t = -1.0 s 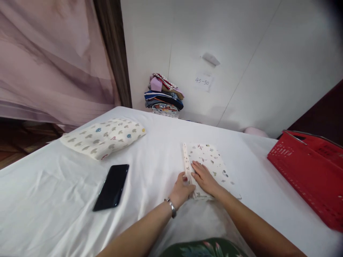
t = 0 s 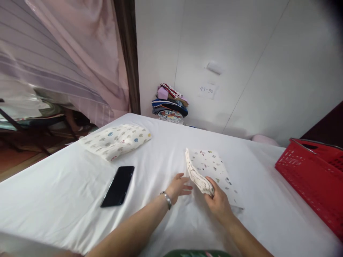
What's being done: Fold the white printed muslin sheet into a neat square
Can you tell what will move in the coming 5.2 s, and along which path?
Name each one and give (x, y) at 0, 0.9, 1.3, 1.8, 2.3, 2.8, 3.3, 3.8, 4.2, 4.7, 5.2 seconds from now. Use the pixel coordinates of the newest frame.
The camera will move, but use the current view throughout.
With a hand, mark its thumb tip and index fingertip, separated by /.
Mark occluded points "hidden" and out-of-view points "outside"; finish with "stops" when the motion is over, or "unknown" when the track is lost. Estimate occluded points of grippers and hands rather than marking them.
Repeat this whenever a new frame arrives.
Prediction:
left hand: (189, 180)/(185, 175) (188, 153)/(189, 155) (186, 151)/(186, 153) (187, 154)/(189, 151) (184, 155)/(187, 153) (182, 155)/(184, 152) (183, 152)/(183, 152) (184, 153)/(184, 152) (186, 148)/(184, 151) (186, 151)/(183, 149) (199, 163)/(196, 155)
right hand: (208, 194)/(205, 178) (213, 197)/(212, 183) (204, 206)/(196, 193) (202, 207)/(196, 192) (202, 210)/(194, 196) (205, 214)/(194, 199) (203, 214)/(193, 199) (205, 214)/(193, 199) (204, 215)/(192, 200) (202, 213)/(190, 199) (202, 213)/(190, 199)

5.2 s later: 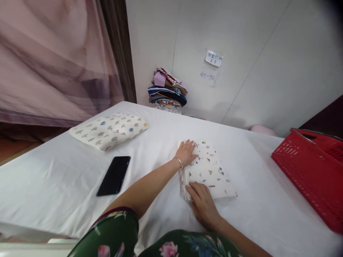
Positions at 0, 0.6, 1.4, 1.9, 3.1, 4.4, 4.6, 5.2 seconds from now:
left hand: (196, 154)/(194, 146) (195, 157)/(193, 148) (206, 190)/(203, 173) (205, 189)/(203, 173) (192, 165)/(187, 155) (193, 168)/(180, 157) (192, 167)/(179, 157) (191, 164)/(178, 160)
right hand: (197, 200)/(186, 188) (212, 172)/(212, 160) (211, 174)/(212, 164) (202, 153)/(204, 145) (226, 167)/(225, 162) (228, 175)/(224, 170) (230, 178)/(226, 173) (221, 159)/(217, 159)

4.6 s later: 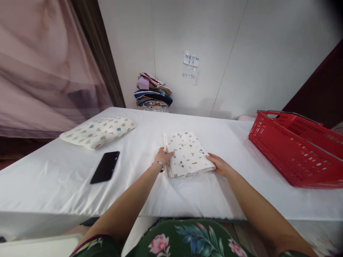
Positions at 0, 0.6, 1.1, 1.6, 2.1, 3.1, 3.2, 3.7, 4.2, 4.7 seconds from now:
white printed muslin sheet: (187, 153) (187, 154) (188, 155) (188, 155) (193, 156) (193, 155) (193, 156) (185, 139) (184, 147) (182, 148)
right hand: (206, 156)/(204, 154) (200, 143)/(198, 145) (196, 141)/(193, 143) (197, 145)/(197, 141) (201, 145)/(200, 141) (201, 145)/(200, 142) (201, 145)/(200, 142) (198, 135)/(199, 130) (199, 147)/(204, 145) (199, 157)/(200, 150)

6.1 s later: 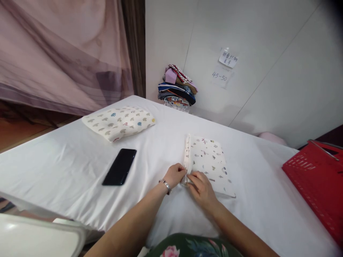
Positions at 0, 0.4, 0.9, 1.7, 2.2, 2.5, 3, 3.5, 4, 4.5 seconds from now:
right hand: (191, 183)/(187, 177) (196, 180)/(190, 178) (193, 137)/(190, 133) (191, 138)/(187, 138) (192, 138)/(188, 137) (191, 138)/(186, 137) (191, 138)/(189, 139) (190, 138)/(187, 136) (192, 139)/(192, 140) (188, 144)/(191, 148)

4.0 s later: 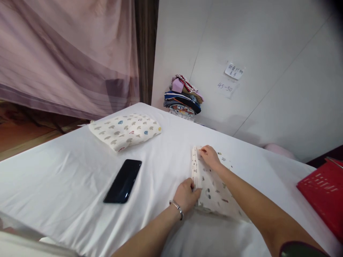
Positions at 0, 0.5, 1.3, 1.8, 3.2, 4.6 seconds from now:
white printed muslin sheet: (215, 183) (216, 184) (214, 181) (214, 179) (213, 180) (223, 181)
left hand: (198, 189)/(194, 191) (198, 189)/(194, 191) (199, 189)/(194, 191) (197, 189)/(193, 186) (195, 189)/(193, 187) (216, 202)/(217, 186)
right hand: (200, 150)/(200, 152) (196, 156)/(199, 160) (195, 162)/(195, 163) (198, 169)/(193, 166) (193, 155)/(193, 148) (251, 202)/(244, 187)

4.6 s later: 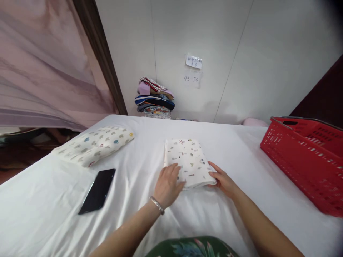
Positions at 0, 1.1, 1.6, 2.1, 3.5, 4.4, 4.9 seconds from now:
white printed muslin sheet: (188, 163) (187, 164) (187, 169) (182, 170) (179, 164) (179, 162) (178, 162)
left hand: (181, 182)/(180, 169) (189, 174)/(198, 159) (157, 146)/(159, 140) (161, 156)/(161, 158) (154, 173)/(153, 166) (165, 173)/(166, 174) (162, 171)/(164, 174)

